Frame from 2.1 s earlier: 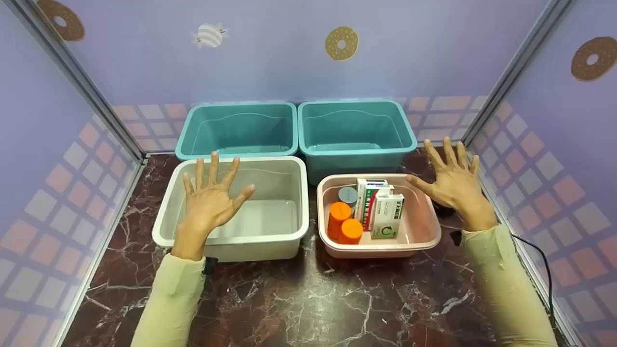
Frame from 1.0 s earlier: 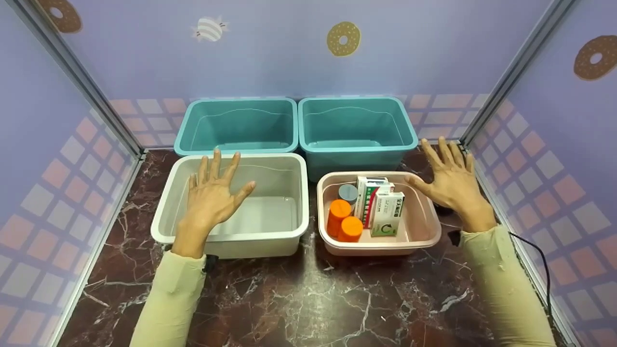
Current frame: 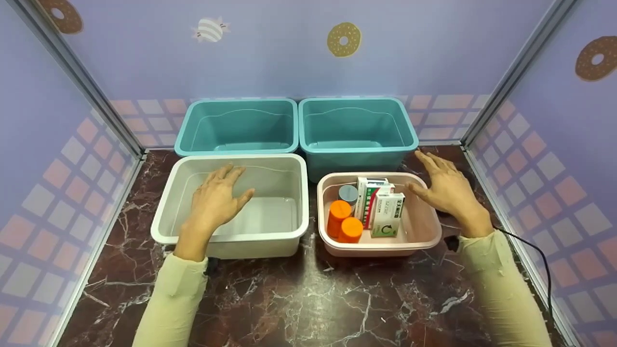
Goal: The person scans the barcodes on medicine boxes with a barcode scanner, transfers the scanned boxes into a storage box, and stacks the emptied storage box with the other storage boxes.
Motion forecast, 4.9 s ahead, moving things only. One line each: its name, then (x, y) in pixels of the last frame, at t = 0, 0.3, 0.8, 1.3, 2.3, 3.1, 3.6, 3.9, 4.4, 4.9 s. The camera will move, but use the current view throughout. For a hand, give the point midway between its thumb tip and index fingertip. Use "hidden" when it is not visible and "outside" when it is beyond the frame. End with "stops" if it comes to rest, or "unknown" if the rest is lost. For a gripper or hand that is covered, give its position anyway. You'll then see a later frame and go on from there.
left hand: (246, 174) (249, 176) (251, 180) (259, 182) (271, 193) (286, 203) (297, 208) (304, 210) (316, 215) (327, 222)
right hand: (408, 164) (405, 168) (397, 174) (392, 180) (382, 193) (374, 202) (368, 207) (366, 210) (363, 213) (361, 216)

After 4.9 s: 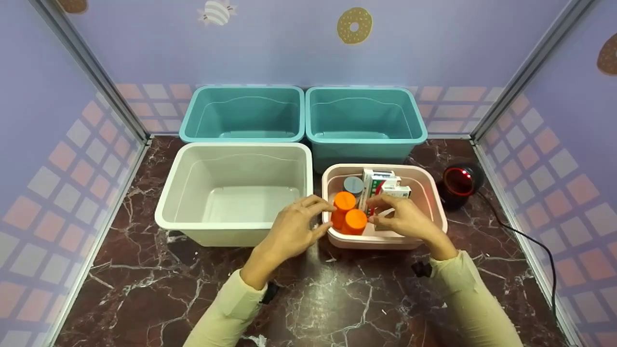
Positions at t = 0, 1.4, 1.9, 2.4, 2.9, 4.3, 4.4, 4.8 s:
orange medicine bottle: (354, 223) (354, 223) (354, 223) (354, 222) (353, 221) (372, 212) (374, 210) (380, 205)
left hand: (331, 213) (345, 231) stops
right hand: (365, 208) (360, 213) (358, 216) (355, 219) (351, 218) (371, 204) (374, 203) (379, 195)

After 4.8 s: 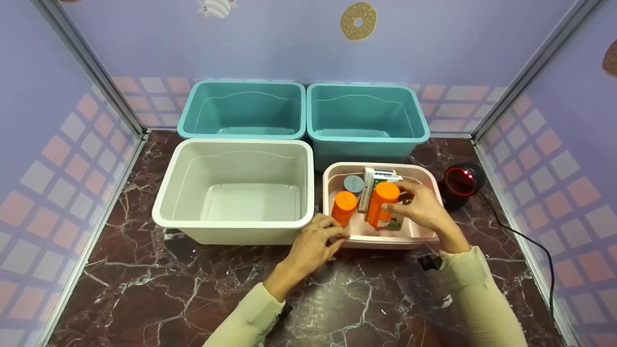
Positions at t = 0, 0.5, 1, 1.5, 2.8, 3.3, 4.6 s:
orange medicine bottle: (382, 204) (390, 200) (407, 193) (426, 185) (461, 180) (467, 183) (467, 190)
right hand: (380, 195) (389, 187) (406, 180) (427, 172) (466, 168) (471, 171) (477, 178)

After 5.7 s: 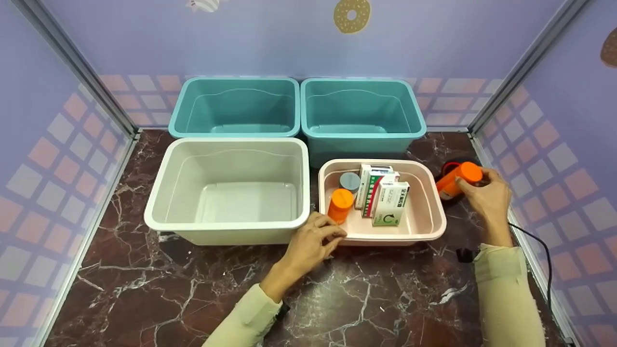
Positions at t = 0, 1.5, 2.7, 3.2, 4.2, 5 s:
right hand: (464, 170) (468, 172) (474, 172) (476, 173) (477, 181) (478, 180)

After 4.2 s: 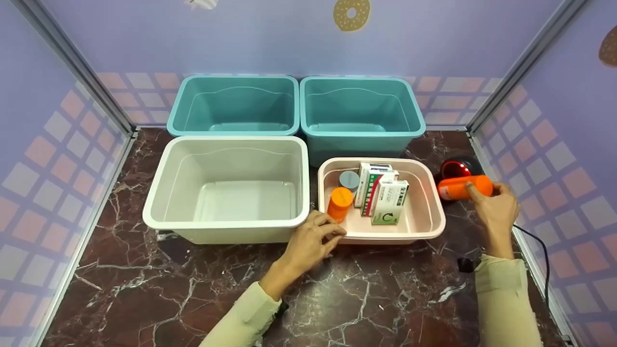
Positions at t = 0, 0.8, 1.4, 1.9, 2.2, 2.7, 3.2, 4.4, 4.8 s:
orange medicine bottle: (465, 188) (465, 186) (466, 183) (464, 184) (462, 187) (462, 186) (464, 180) (456, 157) (449, 151)
right hand: (476, 180) (476, 179) (476, 177) (473, 178) (472, 181) (472, 178) (473, 173) (465, 148) (457, 141)

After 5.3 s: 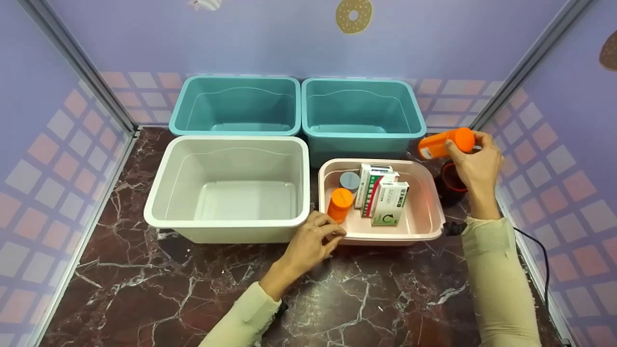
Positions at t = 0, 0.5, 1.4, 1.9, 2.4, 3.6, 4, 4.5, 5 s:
orange medicine bottle: (446, 144) (443, 135) (430, 122) (419, 117) (409, 117) (395, 120) (395, 120) (376, 127) (376, 127)
right hand: (455, 134) (450, 125) (437, 113) (425, 108) (413, 108) (396, 113) stops

